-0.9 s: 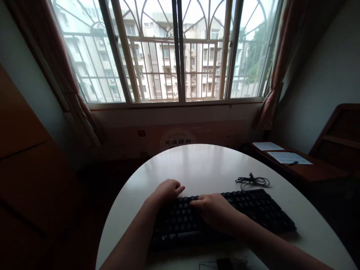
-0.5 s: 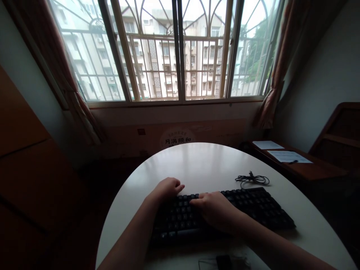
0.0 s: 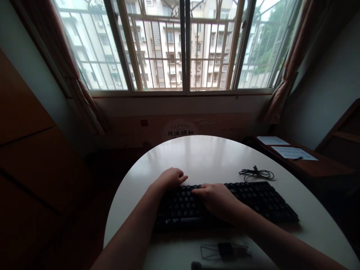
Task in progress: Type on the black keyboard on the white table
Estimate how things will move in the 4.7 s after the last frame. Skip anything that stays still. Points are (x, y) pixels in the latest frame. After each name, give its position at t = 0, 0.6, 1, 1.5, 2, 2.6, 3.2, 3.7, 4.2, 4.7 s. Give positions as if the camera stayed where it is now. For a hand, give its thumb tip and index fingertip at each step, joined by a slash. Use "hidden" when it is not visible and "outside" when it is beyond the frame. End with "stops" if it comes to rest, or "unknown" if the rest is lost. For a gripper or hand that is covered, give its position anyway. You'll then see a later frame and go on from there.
right hand: (203, 197)/(194, 196) (211, 193)/(203, 193) (204, 197)/(198, 190) (204, 195)/(198, 196) (203, 196)/(199, 199) (204, 196)/(199, 197) (204, 197)/(201, 200) (206, 194)/(204, 199) (206, 192)/(207, 198) (207, 194)/(208, 200)

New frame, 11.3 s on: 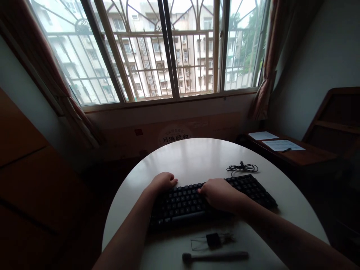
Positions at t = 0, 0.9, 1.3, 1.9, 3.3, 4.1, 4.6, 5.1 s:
right hand: (201, 192)/(204, 197) (200, 191)/(204, 197) (200, 192)/(202, 197) (201, 194)/(199, 196) (202, 193)/(204, 196) (207, 195)/(198, 192) stops

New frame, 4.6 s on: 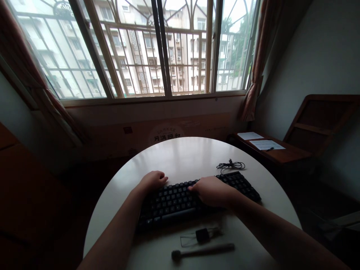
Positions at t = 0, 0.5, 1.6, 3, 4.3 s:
left hand: (168, 179)/(162, 185) (168, 178)/(163, 185) (167, 181)/(164, 183) (174, 182)/(170, 189) (173, 182)/(170, 188)

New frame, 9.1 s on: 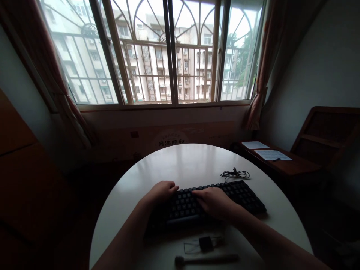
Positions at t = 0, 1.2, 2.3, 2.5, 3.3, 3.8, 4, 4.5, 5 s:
right hand: (198, 200)/(191, 194) (203, 191)/(198, 188) (203, 201)/(195, 196) (203, 201)/(196, 198) (203, 201)/(196, 198) (203, 199)/(197, 197) (203, 195)/(197, 194) stops

